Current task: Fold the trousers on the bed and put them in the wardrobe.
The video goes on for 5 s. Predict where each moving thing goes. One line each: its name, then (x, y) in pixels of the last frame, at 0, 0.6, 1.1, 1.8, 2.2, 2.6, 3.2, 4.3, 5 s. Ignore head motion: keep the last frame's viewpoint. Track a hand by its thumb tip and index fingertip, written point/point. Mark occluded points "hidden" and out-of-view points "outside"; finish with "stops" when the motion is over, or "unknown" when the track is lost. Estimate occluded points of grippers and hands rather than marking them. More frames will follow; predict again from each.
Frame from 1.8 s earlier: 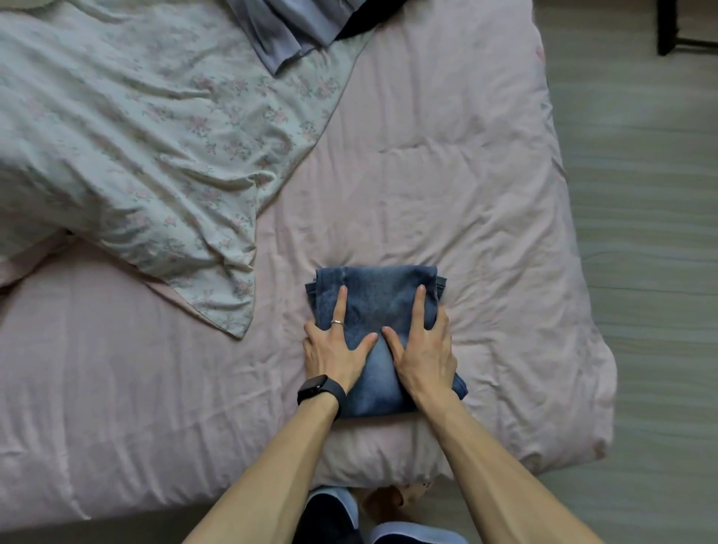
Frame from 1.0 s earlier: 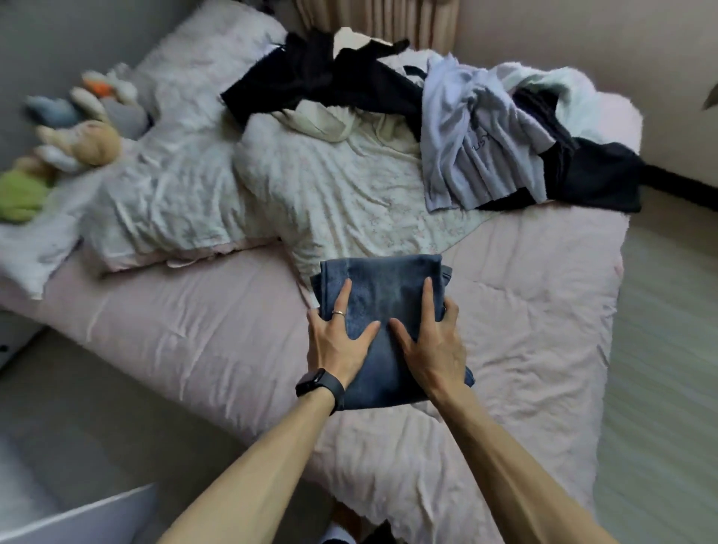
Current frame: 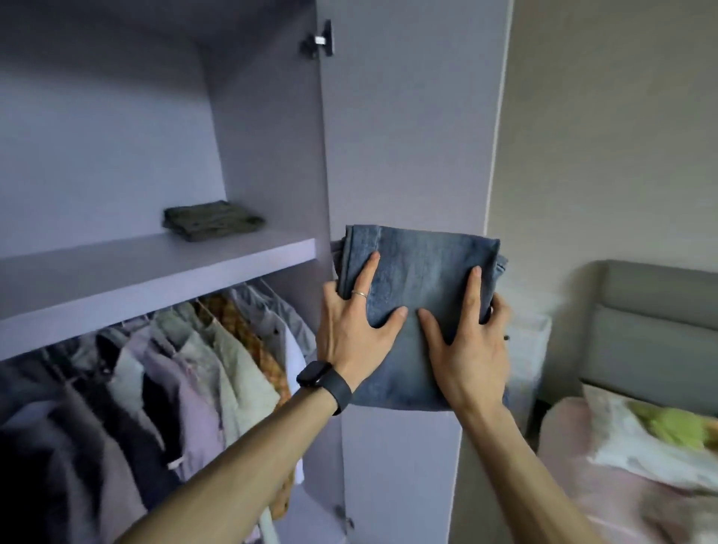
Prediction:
folded blue jeans: (415, 314) (272, 211) (230, 188) (206, 204) (204, 203) (203, 207) (216, 208) (216, 208) hidden
left hand: (413, 311)/(377, 253) (267, 208)/(233, 169) (221, 181)/(187, 158) (195, 200)/(173, 191) (190, 199)/(166, 189) (196, 201)/(181, 192) (196, 205)/(182, 197) (412, 316)/(418, 308) outside
right hand: (429, 316)/(486, 272) (280, 208)/(310, 175) (233, 179)/(248, 152) (205, 197)/(217, 183) (204, 197)/(214, 188) (201, 195)/(204, 187) (202, 198)/(205, 192) (428, 324)/(426, 309) unknown

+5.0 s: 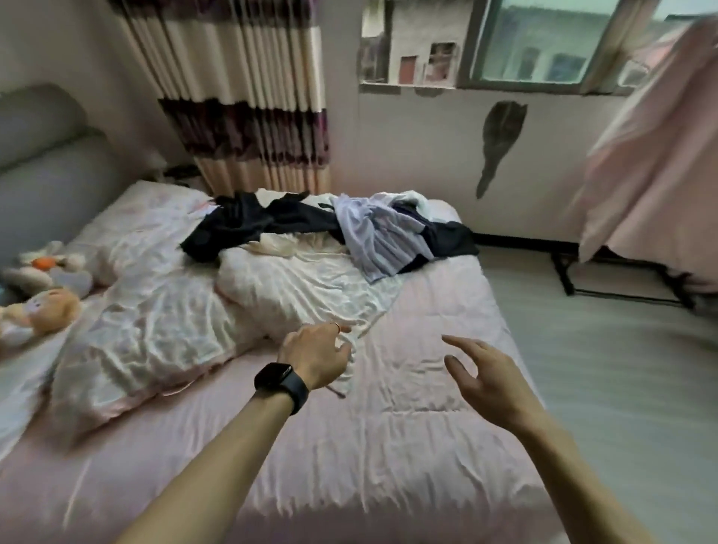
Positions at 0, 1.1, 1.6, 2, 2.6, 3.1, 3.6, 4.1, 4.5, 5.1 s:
lavender sweater with black lettering: (378, 233) (378, 233) (378, 233) (378, 233) (378, 233) (378, 233) (370, 232) (415, 198) (452, 192) (488, 205)
left hand: (343, 340)/(345, 331) outside outside/(712, 269) (629, 208)/(617, 207) (501, 176)/(492, 177) (427, 187)/(422, 195) (405, 221)/(398, 225) (405, 173)/(398, 180) (439, 169)/(444, 173) (482, 164)/(487, 162)
right hand: (442, 359)/(436, 338) outside outside (685, 185)/(669, 184) (533, 144)/(520, 144) (428, 166)/(419, 168) (370, 205)/(370, 209) (404, 174)/(410, 170) (464, 169)/(461, 163) (478, 157)/(481, 161)

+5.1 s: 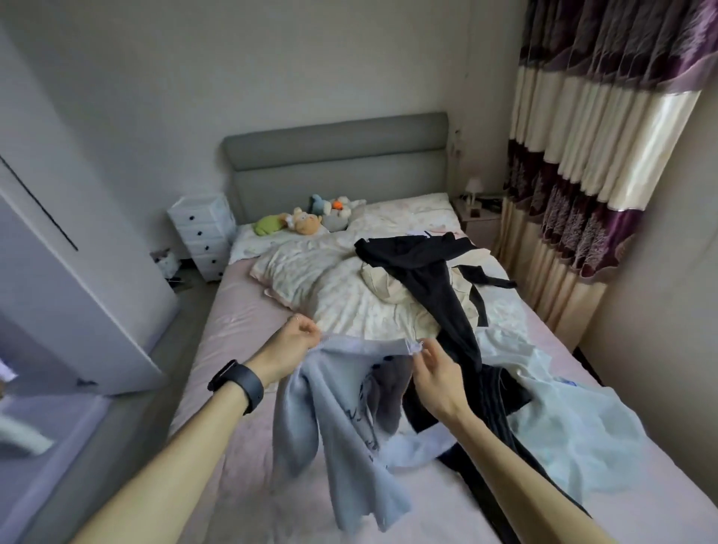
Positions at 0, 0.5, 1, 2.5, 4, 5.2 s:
lavender sweater with black lettering: (350, 409) (364, 494) outside outside (323, 478) (333, 483)
left hand: (321, 331)/(321, 334) (334, 397)/(298, 425) (277, 417)/(260, 418) outside (263, 407)/(255, 418) (318, 419)/(314, 399)
right hand: (412, 351)/(409, 360) (373, 360)/(377, 370) outside/(376, 474) outside (352, 389)/(362, 395) (335, 405)/(338, 387)

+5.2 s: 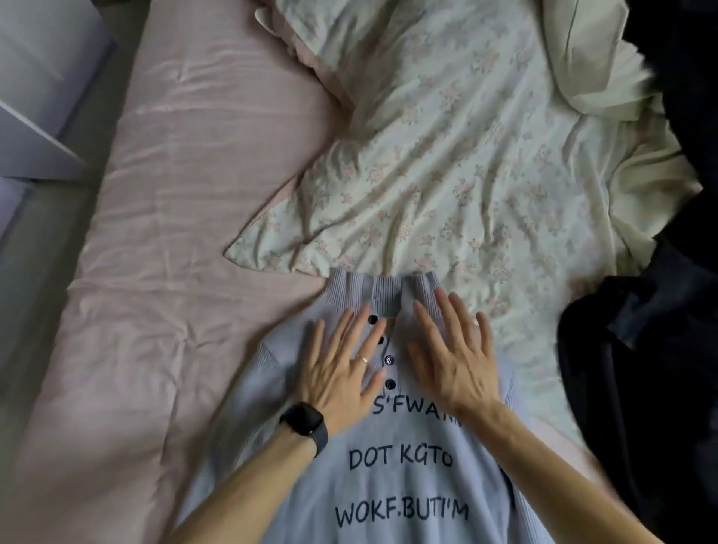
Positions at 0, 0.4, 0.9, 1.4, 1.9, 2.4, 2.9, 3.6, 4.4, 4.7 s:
lavender sweater with black lettering: (393, 466) (393, 466) (393, 466) (385, 508) (381, 543) outside outside outside outside outside
left hand: (376, 363)/(371, 317) (368, 412)/(369, 369) outside outside outside outside outside outside outside (560, 494)/(532, 446)
right hand: (417, 342)/(426, 302) (481, 515)/(498, 467) outside outside outside outside outside outside outside outside

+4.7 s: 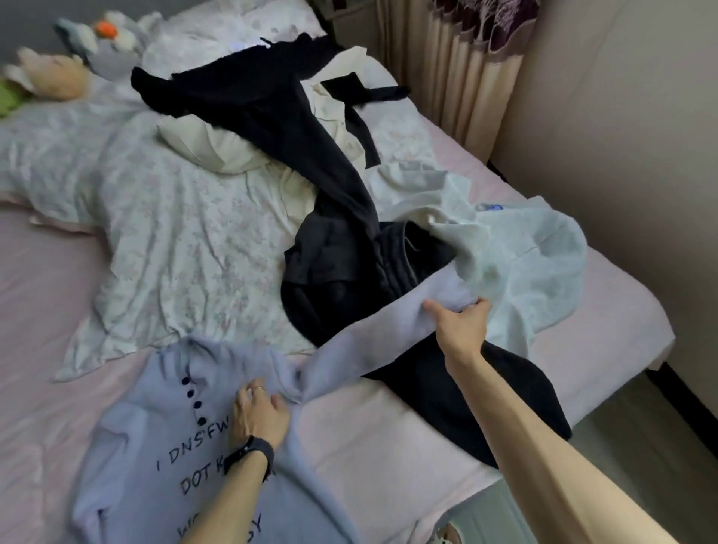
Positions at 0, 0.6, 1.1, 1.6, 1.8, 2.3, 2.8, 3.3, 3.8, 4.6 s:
lavender sweater with black lettering: (213, 482) (190, 511) (221, 497) (195, 518) (190, 515) (208, 513) (207, 508) (196, 498) (207, 506) (181, 512)
left hand: (277, 391)/(263, 375) (145, 436)/(190, 471) outside outside/(196, 526) (238, 442)/(232, 427) (218, 433)/(217, 435) (217, 394)/(206, 410) (241, 469)/(239, 470) outside (221, 399)/(224, 412)
right hand: (428, 297)/(462, 296) (163, 496)/(164, 484) outside (259, 520)/(270, 500) (277, 464)/(296, 445) (296, 448)/(305, 435) (295, 414)/(299, 411) (282, 434)/(292, 429) outside/(249, 524) (266, 439)/(268, 426)

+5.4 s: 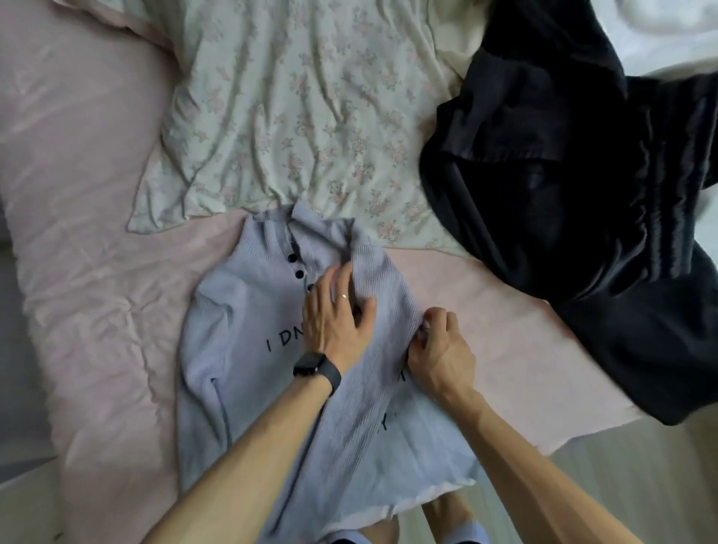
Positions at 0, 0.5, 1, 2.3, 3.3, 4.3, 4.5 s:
lavender sweater with black lettering: (320, 387) (308, 392) (308, 392) (176, 533) (152, 532) (330, 413) (335, 411)
left hand: (369, 295)/(346, 268) (371, 392)/(345, 340) (356, 460)/(326, 407) outside outside (331, 486)/(320, 439) (332, 486)/(321, 437)
right hand: (421, 331)/(427, 319) (384, 352)/(387, 322) (336, 355)/(334, 308) (124, 508)/(138, 515) (133, 435)/(122, 425) (403, 450)/(415, 442) (424, 455)/(437, 444)

